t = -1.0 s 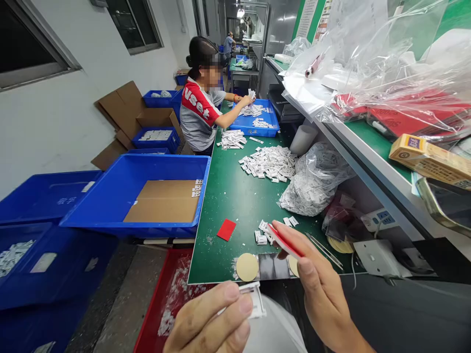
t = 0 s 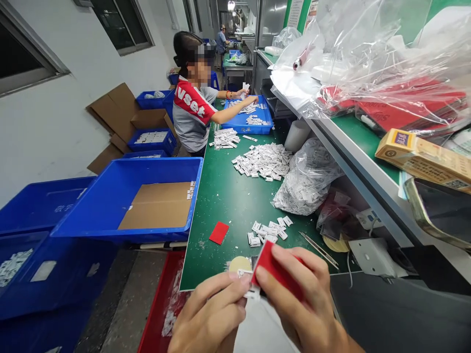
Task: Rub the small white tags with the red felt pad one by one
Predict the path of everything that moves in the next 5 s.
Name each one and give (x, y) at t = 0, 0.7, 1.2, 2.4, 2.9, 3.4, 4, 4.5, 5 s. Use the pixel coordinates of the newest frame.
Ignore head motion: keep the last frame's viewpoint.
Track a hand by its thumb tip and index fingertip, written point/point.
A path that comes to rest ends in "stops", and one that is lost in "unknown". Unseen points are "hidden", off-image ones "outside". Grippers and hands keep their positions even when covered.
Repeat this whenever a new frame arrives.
red felt pad with grey backing: (276, 272) (294, 231) (278, 233) (330, 271) (317, 261) (276, 223) (262, 234) (249, 243) (252, 261)
small white plastic tag: (249, 284) (248, 296) (251, 285) hidden hidden hidden hidden hidden hidden
small white plastic tag: hidden hidden hidden hidden (279, 216) (246, 263) (229, 260) (220, 267) (224, 271)
left hand: (240, 288)/(249, 308) (246, 284)/(224, 316) (249, 283)/(217, 300) (300, 225)/(297, 217) (286, 217)/(284, 212) (245, 258)/(252, 255) (231, 268)/(205, 246) (224, 269)/(210, 272) (221, 272)/(219, 262)
right hand: (282, 271)/(265, 252) (290, 254)/(275, 239) (289, 266)/(268, 243) (346, 271)/(327, 257) (329, 259)/(311, 245) (277, 259)/(266, 246) (260, 267)/(243, 250) (252, 266)/(233, 244) (260, 270)/(237, 250)

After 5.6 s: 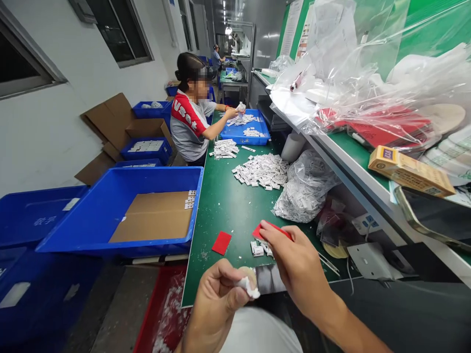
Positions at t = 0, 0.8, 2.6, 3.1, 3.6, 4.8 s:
red felt pad with grey backing: (271, 233) (276, 252) (257, 272) (262, 260) (283, 281) (290, 252)
small white plastic tag: (248, 287) (248, 289) (240, 293) (243, 300) (251, 287) (248, 280)
left hand: (245, 292)/(237, 285) (237, 321)/(249, 319) (233, 306)/(231, 311) (232, 310)/(233, 328) (253, 294)/(241, 288) (240, 288)/(247, 294)
right hand: (277, 266)/(257, 243) (284, 276)/(268, 251) (271, 285)/(256, 266) (281, 273)/(261, 235) (288, 274)/(277, 262) (297, 258)/(284, 246)

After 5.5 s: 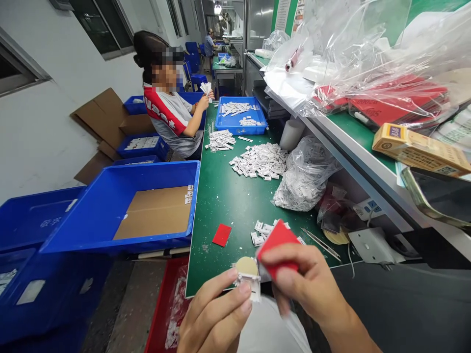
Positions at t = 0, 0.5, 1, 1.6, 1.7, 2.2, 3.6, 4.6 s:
red felt pad with grey backing: (280, 250) (305, 244) (338, 272) (328, 265) (331, 263) (305, 252) (262, 259) (265, 212)
small white plastic tag: (249, 286) (268, 234) hidden hidden hidden hidden hidden hidden
small white plastic tag: hidden hidden hidden hidden (310, 234) (277, 260) (240, 263) (238, 308)
left hand: (242, 298)/(248, 304) (273, 228)/(261, 235) (308, 221)/(306, 216) (316, 246)/(315, 238) (316, 237)/(313, 232) (277, 253)/(278, 252) (236, 260)/(236, 253) (234, 296)/(232, 288)
right hand: (265, 258)/(254, 246) (306, 235)/(291, 236) (346, 265)/(326, 263) (331, 258)/(316, 255) (337, 255)/(321, 251) (289, 255)/(276, 246) (264, 254)/(247, 251) (249, 220)/(242, 217)

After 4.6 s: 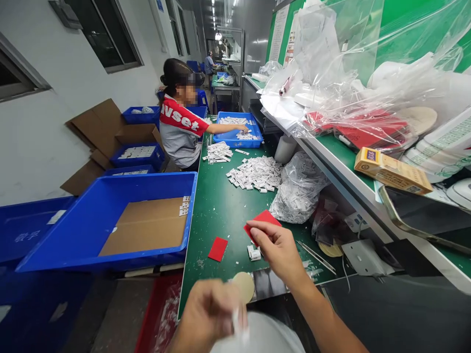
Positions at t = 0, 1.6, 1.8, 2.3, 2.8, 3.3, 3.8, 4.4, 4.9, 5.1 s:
red felt pad with grey backing: (263, 227) (251, 272) (258, 231) (267, 250) (278, 257) (288, 263) (324, 254) (329, 272) (302, 263) (293, 259)
small white plastic tag: (239, 324) (232, 282) (230, 289) (233, 286) (255, 288) (275, 290) (294, 198) hidden hidden hidden
left hand: (235, 311)/(232, 304) (225, 293)/(231, 293) (228, 293)/(213, 304) (231, 290)/(219, 277) unknown
right hand: (248, 234)/(241, 231) (257, 277)/(245, 244) (253, 250)/(246, 227) (269, 252)/(255, 239) unknown

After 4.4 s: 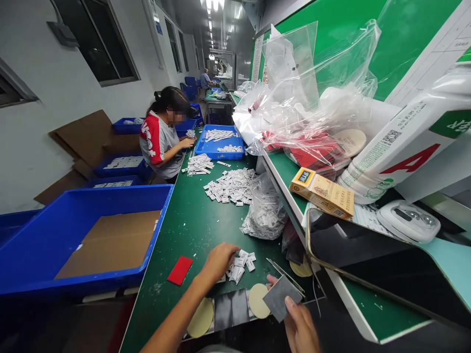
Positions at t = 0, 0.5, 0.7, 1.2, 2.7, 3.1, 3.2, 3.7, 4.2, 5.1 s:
red felt pad with grey backing: (283, 298) (255, 289) (246, 284) (228, 290) (169, 282) (191, 278) (144, 336) (138, 329) (132, 323) (178, 302)
small white plastic tag: hidden hidden hidden (208, 267) hidden (104, 318) (119, 323) outside outside (138, 327)
left hand: (241, 254)/(240, 248) (250, 255)/(250, 247) (252, 250)/(252, 245) (205, 263)/(211, 262) unknown
right hand: (286, 293)/(277, 286) (259, 275)/(251, 266) (246, 279)/(245, 273) (232, 288)/(228, 278) (141, 322)/(156, 289) (188, 276)/(192, 257) (150, 342)/(143, 322) unknown

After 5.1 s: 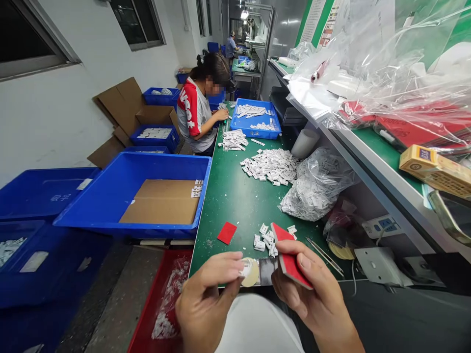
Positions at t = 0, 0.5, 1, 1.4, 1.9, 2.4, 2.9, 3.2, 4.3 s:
red felt pad with grey backing: (290, 256) (278, 266) (287, 228) (271, 219) (262, 238) (284, 224) (261, 311) (284, 227) (341, 233)
small white plastic tag: (244, 269) (241, 278) (249, 274) (239, 262) (240, 262) (239, 264) (240, 271) (253, 261) (304, 256)
left hand: (240, 275)/(235, 273) (235, 294)/(245, 297) (249, 280)/(238, 289) (240, 271)/(223, 276) (242, 266)/(213, 257) (243, 277)/(204, 273) (236, 261)/(243, 254) (248, 261)/(250, 252) (299, 256)/(294, 261)
right hand: (296, 253)/(277, 250) (285, 273)/(271, 265) (269, 245)/(263, 232) (257, 234)/(250, 227) (255, 261)/(243, 243) (262, 239)/(256, 225) (265, 314)/(241, 300) (276, 248)/(264, 239) (346, 230)/(328, 227)

